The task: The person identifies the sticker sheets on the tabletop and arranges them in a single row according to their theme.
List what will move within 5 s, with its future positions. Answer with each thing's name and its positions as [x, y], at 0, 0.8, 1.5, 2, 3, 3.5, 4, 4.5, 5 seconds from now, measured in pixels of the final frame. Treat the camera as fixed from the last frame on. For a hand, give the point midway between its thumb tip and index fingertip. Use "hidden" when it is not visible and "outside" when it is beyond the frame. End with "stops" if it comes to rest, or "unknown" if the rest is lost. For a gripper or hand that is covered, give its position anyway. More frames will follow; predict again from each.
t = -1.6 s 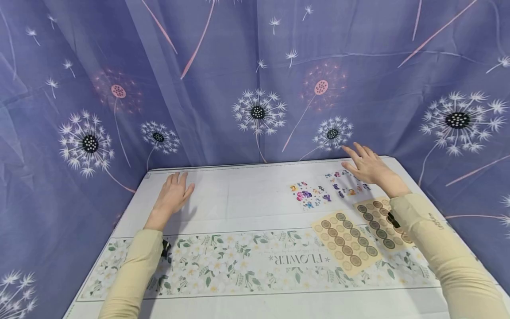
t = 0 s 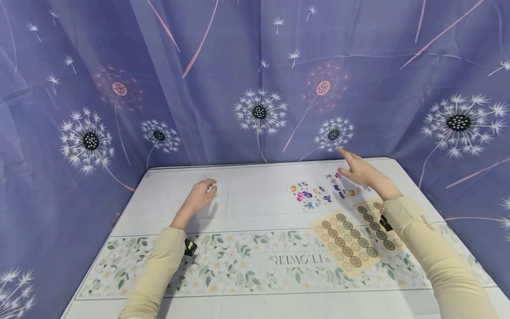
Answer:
left hand: [218, 184] [227, 185] [236, 186] [245, 188] [254, 186] [263, 187] [270, 189] [276, 191] [282, 190]
right hand: [340, 159] [340, 161] [338, 166] [336, 168] [330, 172] [330, 173] [328, 174] [326, 175] [325, 177]

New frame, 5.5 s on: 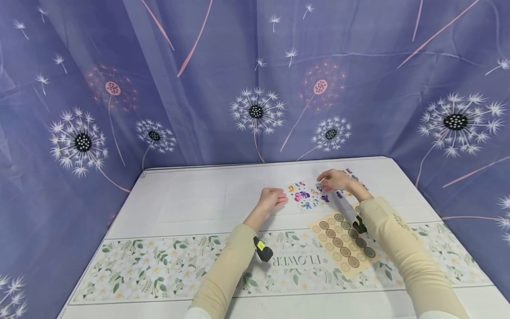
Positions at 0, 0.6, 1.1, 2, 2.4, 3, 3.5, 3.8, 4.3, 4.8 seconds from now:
left hand: [285, 191] [289, 194] [293, 195] [293, 196] [293, 194] [289, 193] [293, 194] [294, 195] [300, 197] [297, 195]

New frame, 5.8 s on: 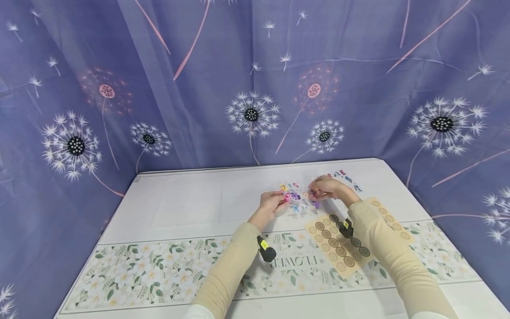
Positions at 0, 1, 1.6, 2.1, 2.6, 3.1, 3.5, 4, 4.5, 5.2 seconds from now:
left hand: [288, 195] [280, 196] [275, 197] [272, 197] [271, 197] [268, 198] [266, 199] [264, 199] [263, 200] [259, 202]
right hand: [312, 188] [309, 192] [306, 192] [304, 193] [302, 193] [300, 193] [298, 193] [297, 194] [296, 196] [291, 197]

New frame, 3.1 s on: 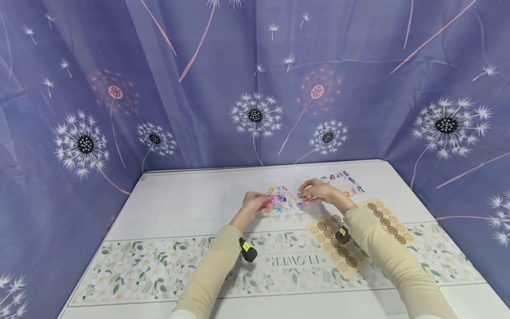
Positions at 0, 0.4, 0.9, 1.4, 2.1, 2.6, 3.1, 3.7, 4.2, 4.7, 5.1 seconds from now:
left hand: [271, 198] [269, 199] [267, 198] [266, 199] [262, 201] [260, 202] [258, 202] [255, 203] [252, 204] stops
right hand: [303, 193] [301, 193] [299, 194] [298, 196] [294, 197] [292, 197] [290, 197] [287, 198] [285, 198] stops

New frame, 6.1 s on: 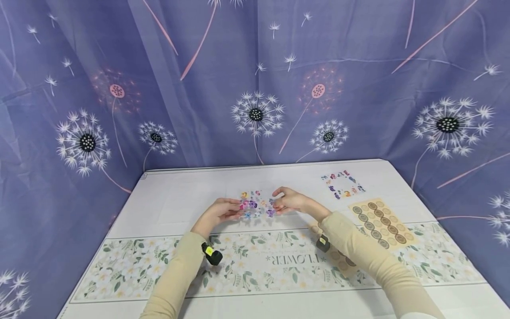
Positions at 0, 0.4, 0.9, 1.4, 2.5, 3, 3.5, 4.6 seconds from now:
left hand: [243, 206] [241, 206] [239, 207] [236, 209] [228, 214] [223, 216] [219, 218] [211, 221]
right hand: [276, 201] [274, 202] [271, 203] [269, 206] [262, 208] [260, 210] [256, 211] [249, 217]

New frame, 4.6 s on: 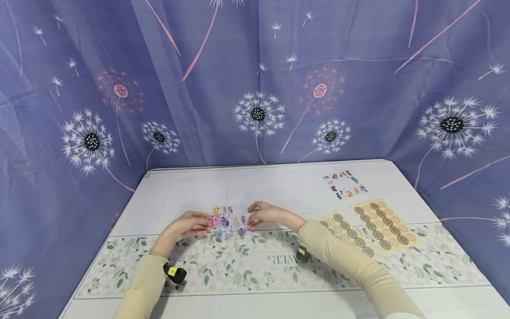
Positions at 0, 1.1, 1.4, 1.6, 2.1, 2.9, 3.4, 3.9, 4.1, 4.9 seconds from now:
left hand: [212, 220] [209, 216] [211, 212] [215, 211] [222, 210] [230, 208] [235, 209] [241, 210] [242, 209] [250, 209]
right hand: [250, 216] [252, 214] [255, 208] [256, 206] [258, 203] [266, 200] [273, 198] [278, 197] [280, 197] [285, 197]

